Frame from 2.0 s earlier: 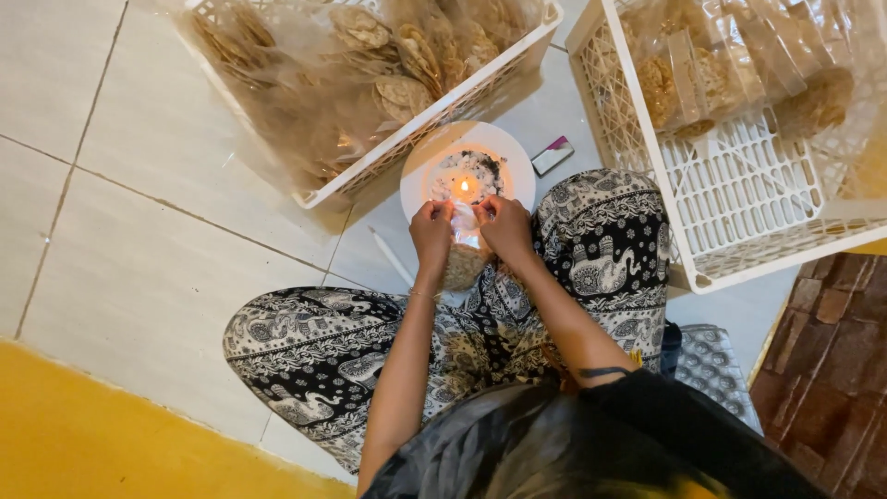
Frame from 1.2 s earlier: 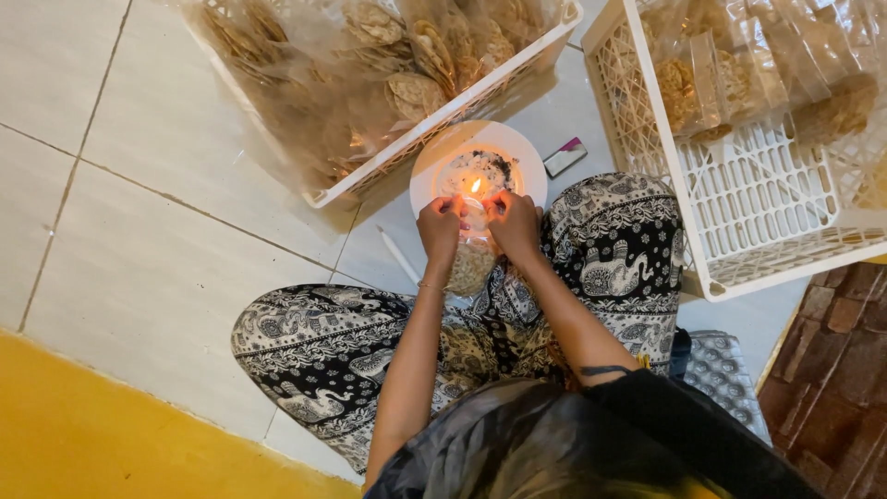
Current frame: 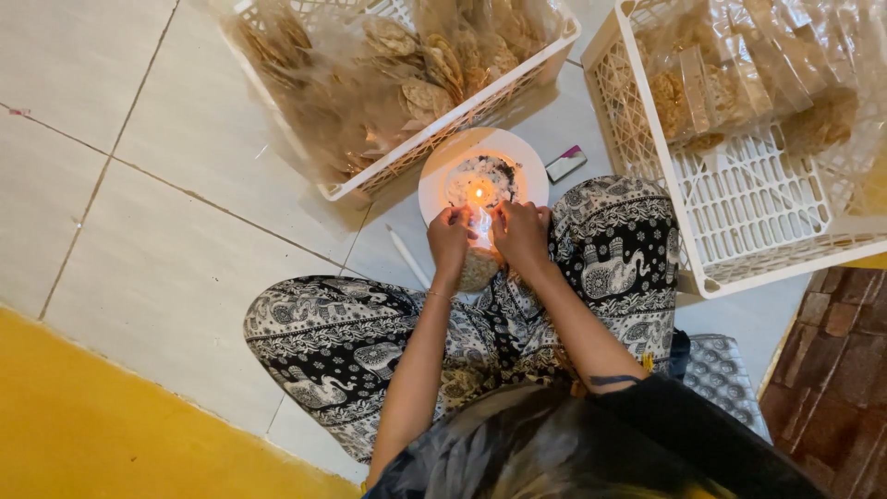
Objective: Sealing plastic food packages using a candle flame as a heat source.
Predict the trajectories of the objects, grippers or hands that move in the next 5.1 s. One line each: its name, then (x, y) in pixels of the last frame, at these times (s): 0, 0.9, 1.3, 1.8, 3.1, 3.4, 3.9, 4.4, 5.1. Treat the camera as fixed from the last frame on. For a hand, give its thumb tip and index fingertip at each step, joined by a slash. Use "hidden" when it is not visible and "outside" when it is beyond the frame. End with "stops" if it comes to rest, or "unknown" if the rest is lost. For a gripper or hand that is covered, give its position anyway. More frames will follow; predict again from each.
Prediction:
left hand: (466, 210)/(470, 212) (477, 222)/(483, 226) (479, 222)/(484, 226) (476, 220)/(481, 224) (467, 204)/(469, 209) (470, 204)/(473, 210) stops

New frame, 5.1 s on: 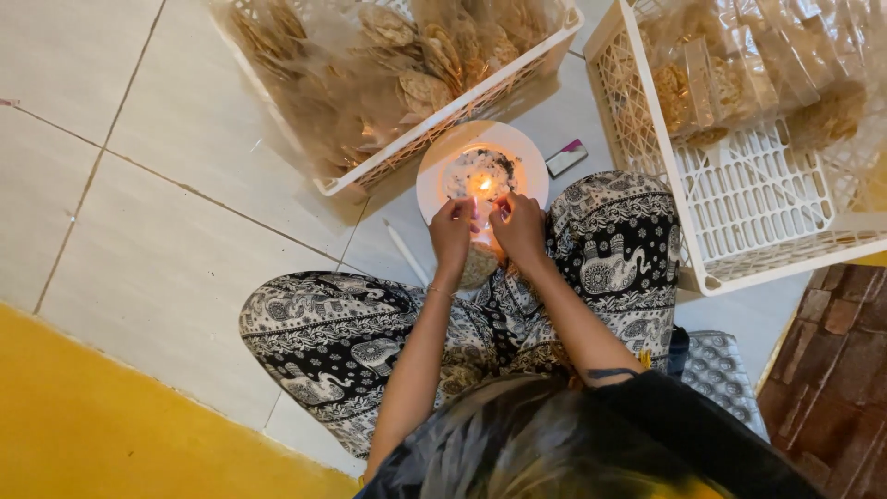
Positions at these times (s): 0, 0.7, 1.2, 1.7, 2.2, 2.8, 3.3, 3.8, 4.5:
right hand: (493, 208)/(497, 210) (483, 211)/(486, 212) (484, 212)/(482, 210) (481, 212)/(480, 205) (488, 214)/(480, 190) (486, 212)/(481, 193) (488, 206)/(485, 203) (491, 208)/(493, 213) (490, 208)/(495, 216)

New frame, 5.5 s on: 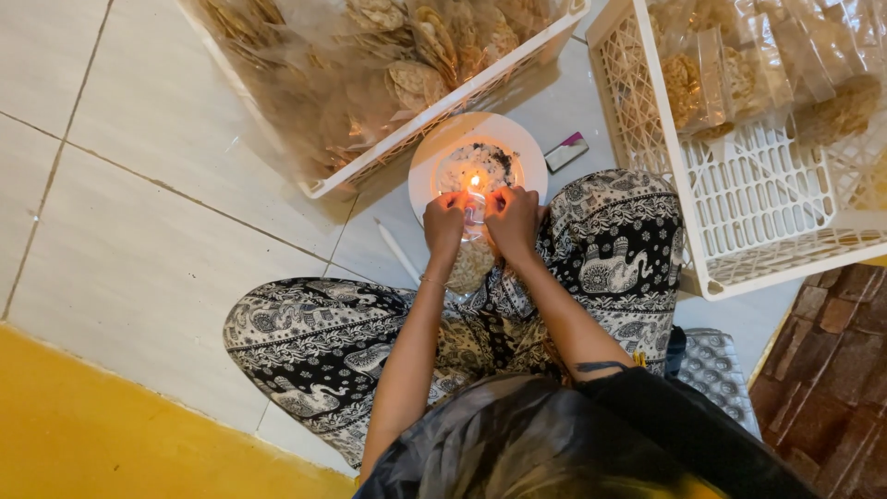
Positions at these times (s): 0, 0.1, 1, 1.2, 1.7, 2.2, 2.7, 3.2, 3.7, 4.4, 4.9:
left hand: (468, 195)/(471, 199) (468, 194)/(471, 198) (470, 194)/(476, 200) (469, 195)/(475, 198) (468, 204)/(475, 206) (468, 211)/(472, 218) stops
right hand: (490, 201)/(493, 207) (490, 201)/(493, 207) (497, 201)/(498, 211) (495, 201)/(495, 209) (480, 201)/(483, 201) (476, 212)/(476, 221) (477, 203)/(477, 208) (477, 201)/(477, 204) (475, 202)/(478, 205) (481, 197)/(482, 193) (502, 182)/(498, 202)

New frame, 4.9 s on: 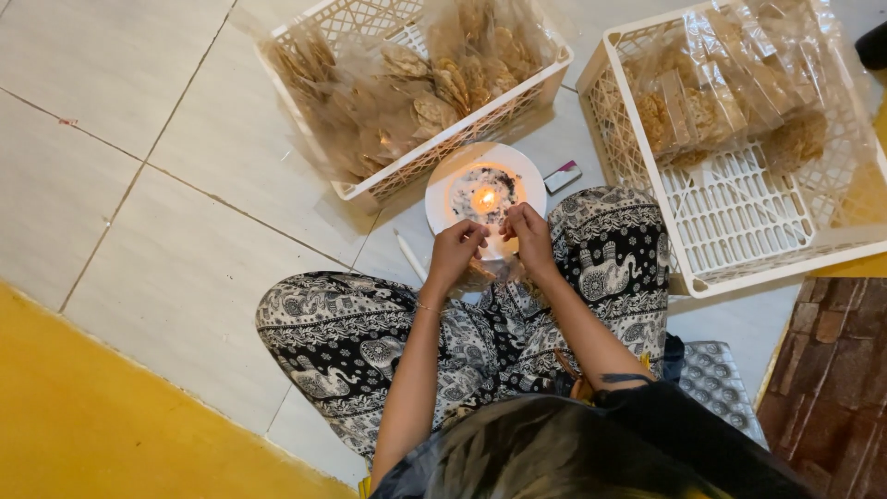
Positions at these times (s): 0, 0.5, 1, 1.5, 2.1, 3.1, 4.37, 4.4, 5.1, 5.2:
right hand: (512, 206)/(508, 224) (501, 213)/(508, 215) (511, 205)/(515, 216) (506, 209)/(510, 217) (507, 208)/(505, 219) (490, 223)/(492, 221) (492, 222)/(494, 226) stops

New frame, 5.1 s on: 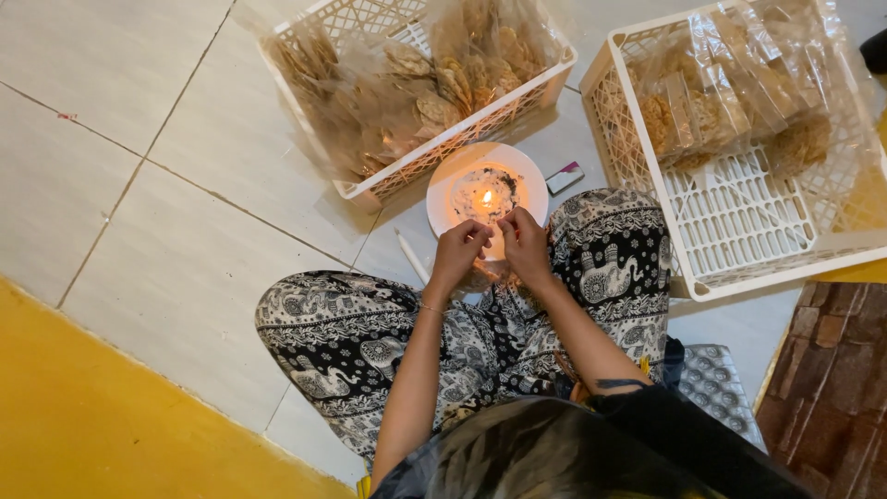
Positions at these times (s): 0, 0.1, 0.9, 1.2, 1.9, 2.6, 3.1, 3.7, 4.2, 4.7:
clear plastic bag of crackers: (491, 268) (490, 267) (493, 261) (494, 257) (492, 257) (486, 265) (587, 235) (775, 177) (788, 145) (793, 149)
left hand: (489, 231)/(491, 238) (489, 231)/(491, 238) (485, 229)/(487, 236) (484, 223)/(486, 231) (488, 223)/(491, 230) (481, 214)/(486, 220) (458, 212)/(464, 210) (417, 217)/(424, 216) (407, 224)/(411, 222) (410, 226)/(414, 226)
right hand: (497, 219)/(501, 226) (499, 218)/(502, 227) (517, 203)/(514, 217) (511, 205)/(508, 228) (498, 216)/(499, 226) (497, 259)/(491, 247) (626, 222)/(613, 210) (839, 174)/(818, 164) (825, 133)/(821, 135) (795, 160)/(856, 179)

